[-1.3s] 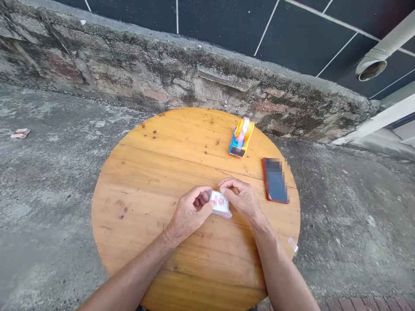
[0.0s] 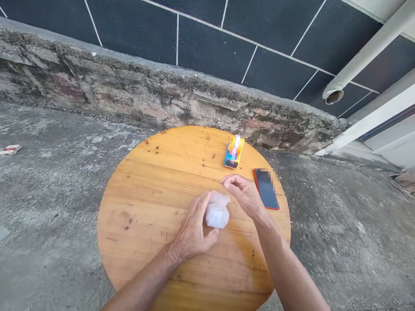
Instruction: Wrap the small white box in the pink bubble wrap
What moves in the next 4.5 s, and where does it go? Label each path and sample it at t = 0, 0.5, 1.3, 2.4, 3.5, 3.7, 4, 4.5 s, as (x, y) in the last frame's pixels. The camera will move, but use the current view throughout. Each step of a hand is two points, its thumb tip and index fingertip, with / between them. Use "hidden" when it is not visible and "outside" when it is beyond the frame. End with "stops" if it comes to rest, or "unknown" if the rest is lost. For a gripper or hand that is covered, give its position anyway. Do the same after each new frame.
pink bubble wrap sheet: (217, 211) (217, 211) (219, 209) (220, 204) (215, 204) (213, 216) (215, 221) (213, 220)
left hand: (212, 227)/(211, 194) (214, 229)/(218, 213) (211, 227)/(217, 215) (208, 182)/(209, 175) (194, 194)/(197, 189) (187, 196)/(189, 190) (190, 195)/(186, 187) (209, 182)/(206, 181)
right hand: (225, 185)/(225, 187) (223, 170)/(225, 172) (228, 162)/(227, 165) (240, 186)/(238, 191) (241, 219)/(233, 215) (245, 258)/(237, 263) (252, 261)/(244, 260) (232, 182)/(236, 173)

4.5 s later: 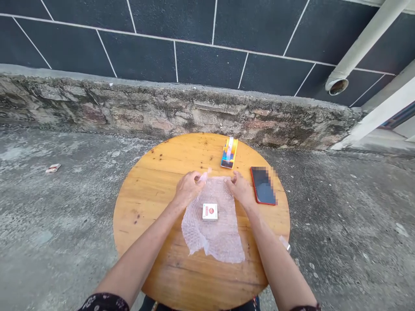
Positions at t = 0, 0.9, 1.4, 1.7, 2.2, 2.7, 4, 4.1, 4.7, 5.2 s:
left hand: (204, 181)/(202, 181) (192, 178)/(192, 179) (189, 227)/(193, 222) (185, 229)/(191, 224) (202, 268)/(208, 257) (205, 271)/(207, 258) (204, 268)/(207, 259) stops
right hand: (227, 180)/(232, 172) (232, 179)/(232, 173) (231, 180)/(232, 173) (232, 178)/(233, 171) (214, 217)/(209, 196) (214, 216)/(209, 198) (212, 222)/(207, 204) stops

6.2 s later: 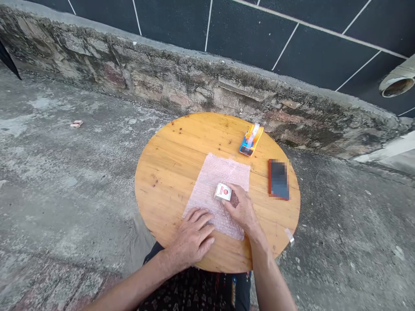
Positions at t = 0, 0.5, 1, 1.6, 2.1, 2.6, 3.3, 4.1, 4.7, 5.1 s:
pink bubble wrap sheet: (219, 194) (219, 194) (219, 192) (221, 189) (225, 182) (225, 187) (224, 191) (226, 183) (227, 183) (226, 187)
left hand: (213, 237)/(217, 231) (213, 236)/(217, 230) (205, 229)/(212, 227) (209, 218)/(215, 210) (217, 201)/(220, 204) (216, 209)/(219, 212) (216, 212)/(219, 217) (221, 190)/(224, 193) (222, 190)/(224, 194) (216, 209)/(221, 214)
right hand: (226, 200)/(225, 185) (225, 200)/(227, 183) (225, 235)/(220, 230) (231, 222)/(225, 224) (242, 193)/(238, 192) (237, 189)/(235, 180) (227, 200)/(222, 185) (243, 196)/(237, 181) (249, 183)/(242, 183) (247, 185)/(242, 184)

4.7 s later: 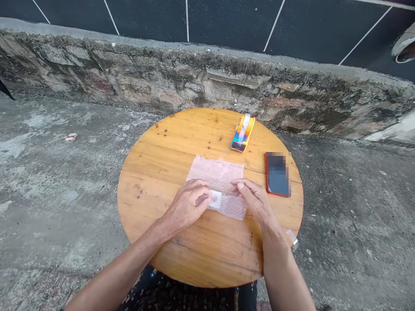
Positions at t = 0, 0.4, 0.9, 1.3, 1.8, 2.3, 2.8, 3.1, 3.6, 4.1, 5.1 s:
pink bubble wrap sheet: (215, 187) (213, 191) (212, 196) (212, 195) (215, 190) (216, 186) (216, 184) (216, 184) (215, 182) (211, 183) (215, 183)
left hand: (208, 197)/(211, 200) (200, 220)/(207, 226) (200, 223)/(205, 229) (199, 225)/(204, 231) (205, 209)/(209, 213) (211, 190)/(212, 194) (211, 189)/(214, 191) (211, 190)/(216, 187) (208, 188)/(211, 183) (173, 204)/(169, 194) (200, 192)/(199, 195)
right hand: (238, 185)/(232, 185) (236, 188)/(230, 187) (215, 207)/(208, 189) (217, 203)/(211, 186) (220, 199)/(216, 185) (231, 195)/(229, 182) (232, 190)/(232, 180) (237, 186)/(236, 178) (218, 204)/(210, 199) stops

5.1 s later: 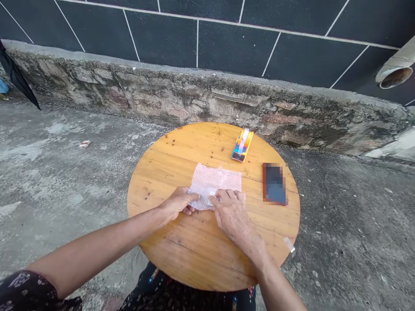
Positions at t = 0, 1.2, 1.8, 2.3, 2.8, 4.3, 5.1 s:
pink bubble wrap sheet: (216, 187) (222, 185) (225, 187) (226, 188) (226, 191) stops
left hand: (202, 196)/(201, 199) (215, 193)/(211, 194) (216, 197)/(215, 202) (213, 203)/(219, 209) (218, 210)/(223, 207) (218, 208)/(221, 208) (219, 207)/(220, 209)
right hand: (218, 206)/(211, 202) (218, 205)/(213, 205) (226, 205)/(216, 205) (229, 203)/(219, 194) (243, 207)/(235, 200) (233, 203)/(231, 205) (228, 201)/(229, 204)

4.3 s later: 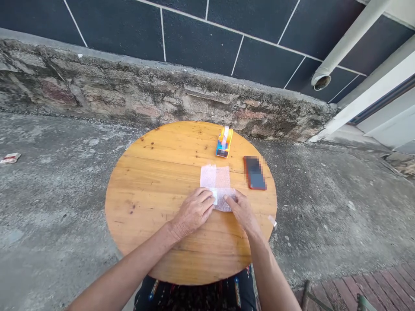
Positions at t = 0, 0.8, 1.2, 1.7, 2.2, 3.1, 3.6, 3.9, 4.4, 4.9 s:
left hand: (213, 204)/(216, 204) (214, 203)/(215, 205) (214, 204)/(216, 204) (215, 204)/(218, 202) (205, 211)/(218, 200) (204, 206)/(213, 203) (207, 202)/(214, 200) (209, 198)/(211, 202) stops
right hand: (226, 197)/(224, 199) (220, 196)/(221, 198) (218, 194)/(219, 199) (216, 194)/(214, 197) (215, 196)/(211, 197) (214, 203)/(208, 197) (213, 203)/(209, 200) (214, 203)/(210, 199) (216, 207)/(209, 200) (224, 190)/(217, 184)

